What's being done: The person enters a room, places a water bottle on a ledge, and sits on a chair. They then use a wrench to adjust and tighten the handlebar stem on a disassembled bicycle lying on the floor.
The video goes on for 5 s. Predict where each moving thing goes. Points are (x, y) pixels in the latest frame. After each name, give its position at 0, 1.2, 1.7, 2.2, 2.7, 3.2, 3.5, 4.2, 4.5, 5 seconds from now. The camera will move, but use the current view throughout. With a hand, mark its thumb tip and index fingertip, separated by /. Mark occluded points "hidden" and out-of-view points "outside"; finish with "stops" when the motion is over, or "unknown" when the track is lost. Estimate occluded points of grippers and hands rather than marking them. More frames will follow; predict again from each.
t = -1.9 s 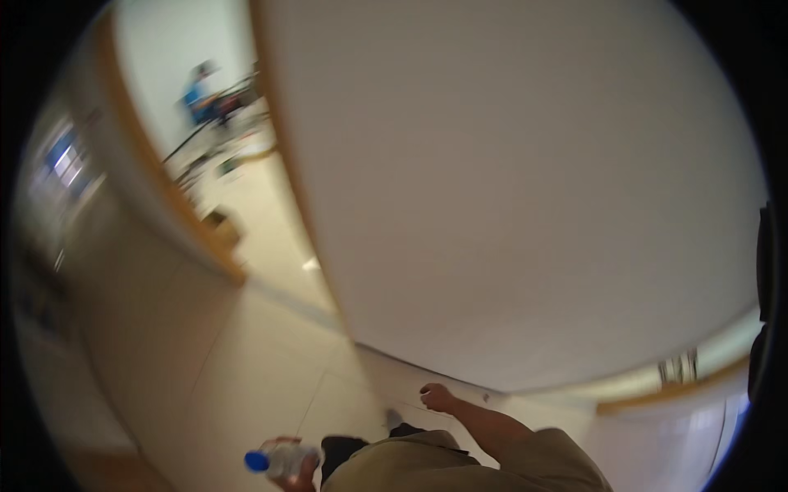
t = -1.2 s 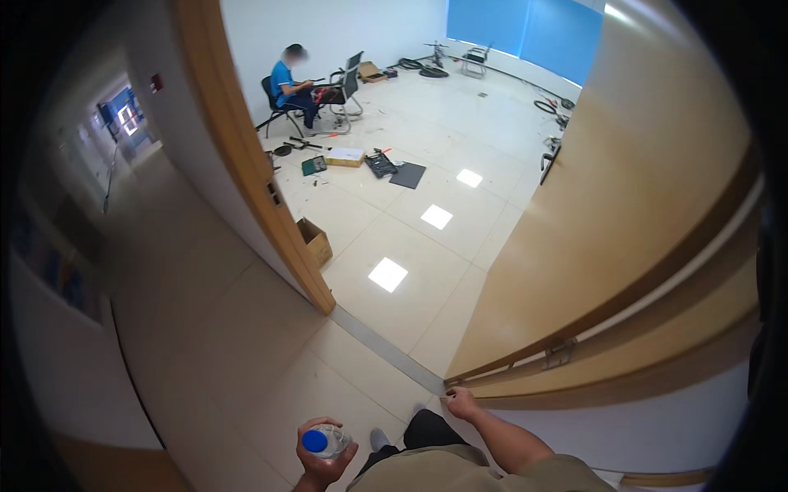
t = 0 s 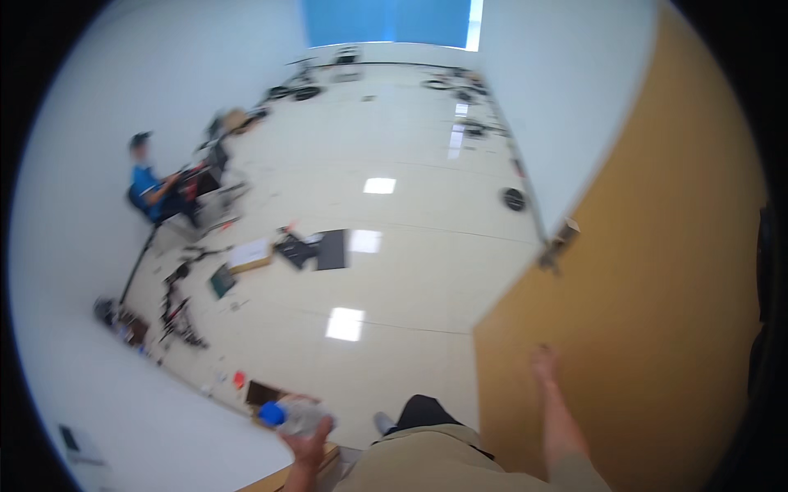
clear water bottle with blue cap: (295, 417) (264, 221) (265, 194) (295, 182) (318, 220) (320, 249) (319, 242) (327, 219) (354, 186) (374, 149)
wooden door: (628, 307) (561, 316) (497, 462) outside outside outside (345, 99) stops
left hand: (328, 419)/(298, 399) (282, 228)/(273, 219) (270, 206)/(273, 195) (294, 196)/(309, 184) (316, 235)/(332, 222) (322, 242)/(328, 240) (316, 259)/(328, 245) (334, 230)/(333, 216) (362, 193)/(358, 181) (386, 153)/(376, 148)
right hand: (537, 352)/(541, 346) (525, 299)/(534, 303) (366, 406)/(393, 434) (321, 458)/(320, 475) (322, 454)/(322, 458) (319, 491)/outside (312, 457)/(305, 454) (422, 366)/(425, 369) (421, 330)/(420, 334) (469, 264)/(468, 267)

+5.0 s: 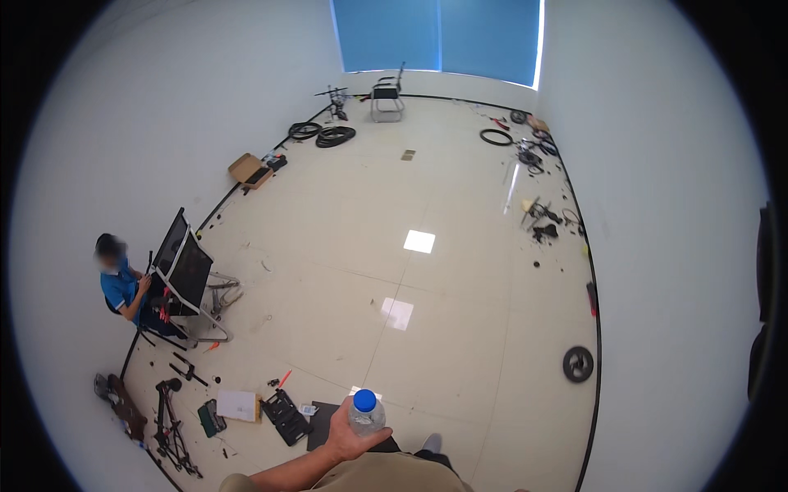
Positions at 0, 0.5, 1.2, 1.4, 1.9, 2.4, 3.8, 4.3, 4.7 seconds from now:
clear water bottle with blue cap: (366, 413) (392, 298) (373, 199) (366, 193) (356, 170) (343, 148) (332, 123) (338, 112) (358, 96)
left hand: (389, 432)/(373, 405) (409, 307)/(388, 289) (391, 200)/(370, 194) (385, 191)/(362, 190) (369, 167)/(351, 167) (356, 146)/(338, 146) (339, 123)/(325, 122) (346, 123)/(336, 119) (365, 107)/(356, 102)
right hand: (514, 491)/outside (516, 367)/(516, 365) (512, 280)/(511, 283) (493, 224)/(493, 223) (442, 198)/(440, 199) (451, 202)/(451, 205) (333, 106)/(325, 107) (342, 101)/(338, 101) (360, 88)/(359, 88)

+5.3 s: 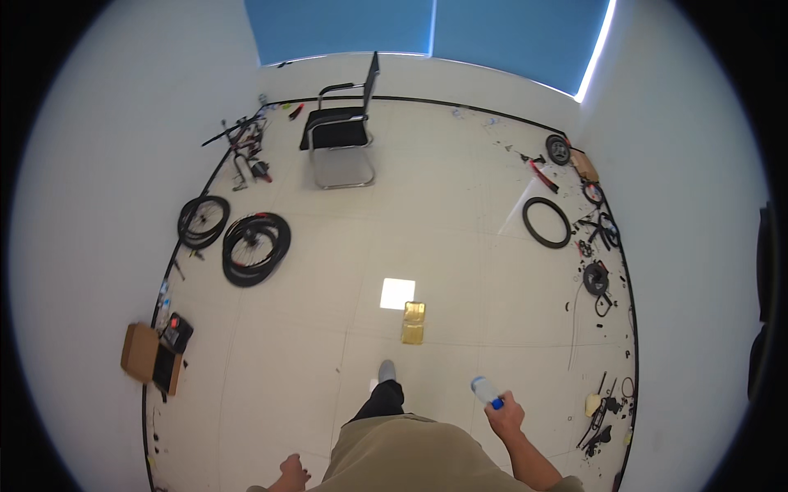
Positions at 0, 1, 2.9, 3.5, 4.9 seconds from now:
clear water bottle with blue cap: (488, 392) (522, 263) (474, 110) (410, 72) (299, 54)
left hand: (302, 448)/(294, 452) (282, 258)/(255, 270) (400, 46)/(393, 42) (362, 90)/(360, 97) (323, 85)/(326, 89)
right hand: (489, 405)/(500, 399) (532, 265)/(538, 267) (478, 107)/(483, 110) (413, 71)/(415, 69) (299, 51)/(300, 51)

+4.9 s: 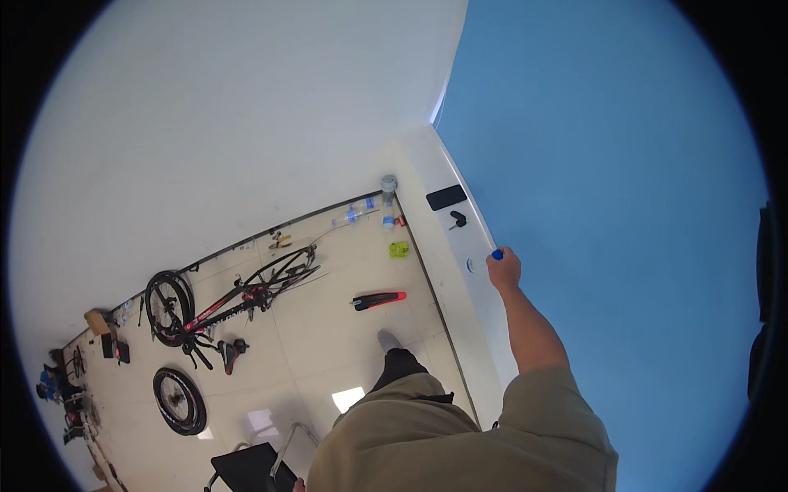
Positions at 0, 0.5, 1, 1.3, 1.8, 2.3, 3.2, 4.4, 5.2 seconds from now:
clear water bottle with blue cap: (483, 261) (475, 230) (478, 228) (476, 212) (447, 148) (434, 128) (438, 131) (440, 142) (439, 138)
left hand: (295, 474)/(297, 475) (280, 466)/(282, 467) (288, 452)/(286, 451) (287, 438)/(287, 438) (321, 451)/(322, 451) (329, 458)/(331, 459) (327, 443)/(327, 447) (334, 447)/(327, 449) (362, 429)/(357, 436)
right hand: (490, 257)/(497, 254) (485, 232)/(493, 229) (494, 227)/(503, 227) (494, 206)/(503, 205) (455, 153)/(463, 153) (444, 135)/(449, 135) (447, 133)/(459, 138) (448, 141)/(462, 144) (450, 230)/(454, 222)

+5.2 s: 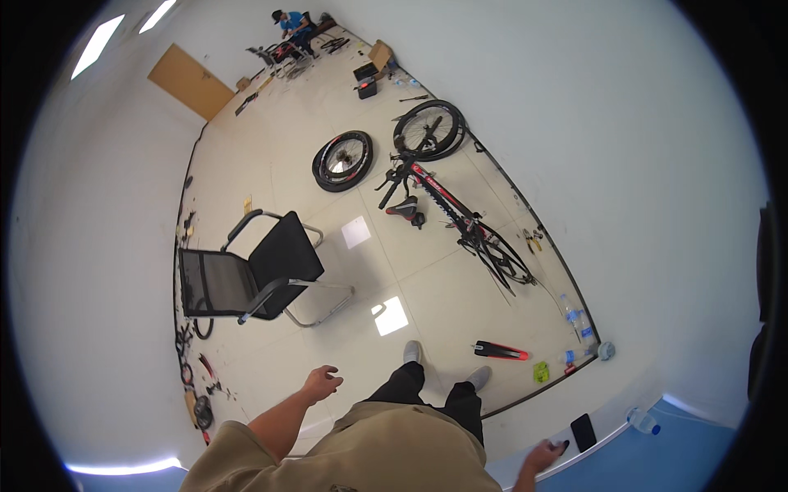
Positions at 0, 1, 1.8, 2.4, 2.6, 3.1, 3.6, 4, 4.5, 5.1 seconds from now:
black chair with metal frame: (268, 271) (268, 271) (268, 271) (268, 271) (268, 271) (287, 273) (300, 277) (325, 266) (325, 253) (303, 264)
left hand: (342, 380)/(336, 372) (314, 354)/(316, 355) (277, 237)/(279, 240) (265, 212)/(265, 214) (266, 217)/(265, 219) (260, 234)/(252, 234) (272, 234)/(263, 237) (283, 237)/(276, 241) (293, 226)/(284, 228) (312, 196)/(314, 186)
right hand: (550, 440)/(558, 441) (481, 340)/(480, 350) (438, 263)/(436, 265) (332, 322)/(328, 322) (320, 322)/(325, 327) (294, 323)/(291, 329) (306, 333)/(310, 343) (331, 320)/(336, 328) (340, 307)/(347, 319) (339, 291)/(351, 310)

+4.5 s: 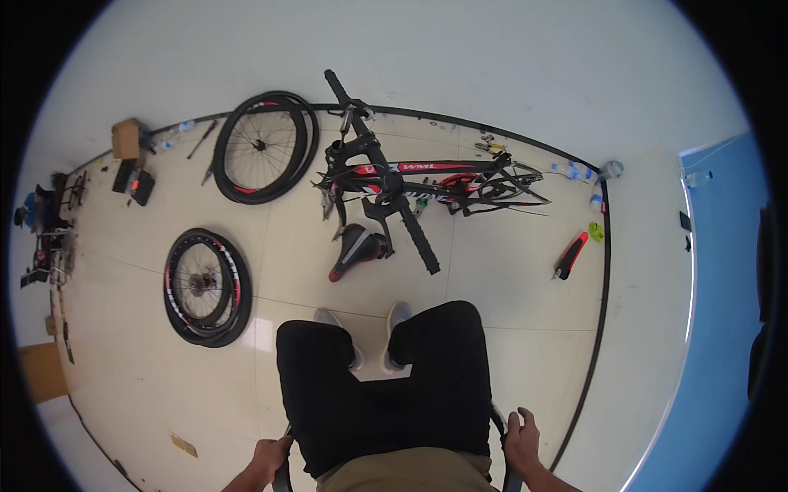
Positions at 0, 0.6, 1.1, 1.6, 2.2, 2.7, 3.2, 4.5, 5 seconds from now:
black chair with metal frame: (384, 412) (389, 456) (389, 456) hidden hidden hidden hidden hidden hidden
black and red bicycle frame with handlebar: (425, 178) (425, 178) (425, 178) (419, 175) (421, 175) (419, 178) (407, 189) (400, 206) (409, 210)
left hand: (290, 440)/(288, 457) (269, 387)/(252, 369) (417, 287)/(406, 276) (398, 222)/(411, 237) (362, 238)/(366, 256) (363, 254)/(367, 265) (335, 257)/(341, 271) (310, 271)/(313, 284) (324, 272)/(328, 279)
right hand: (512, 417)/(520, 412) (500, 412)/(516, 401) (498, 357)/(510, 338) (415, 304)/(409, 301) (416, 281)/(410, 278) (457, 170)/(454, 173) (444, 177)/(438, 175) (382, 294)/(380, 282) (401, 310)/(399, 301)

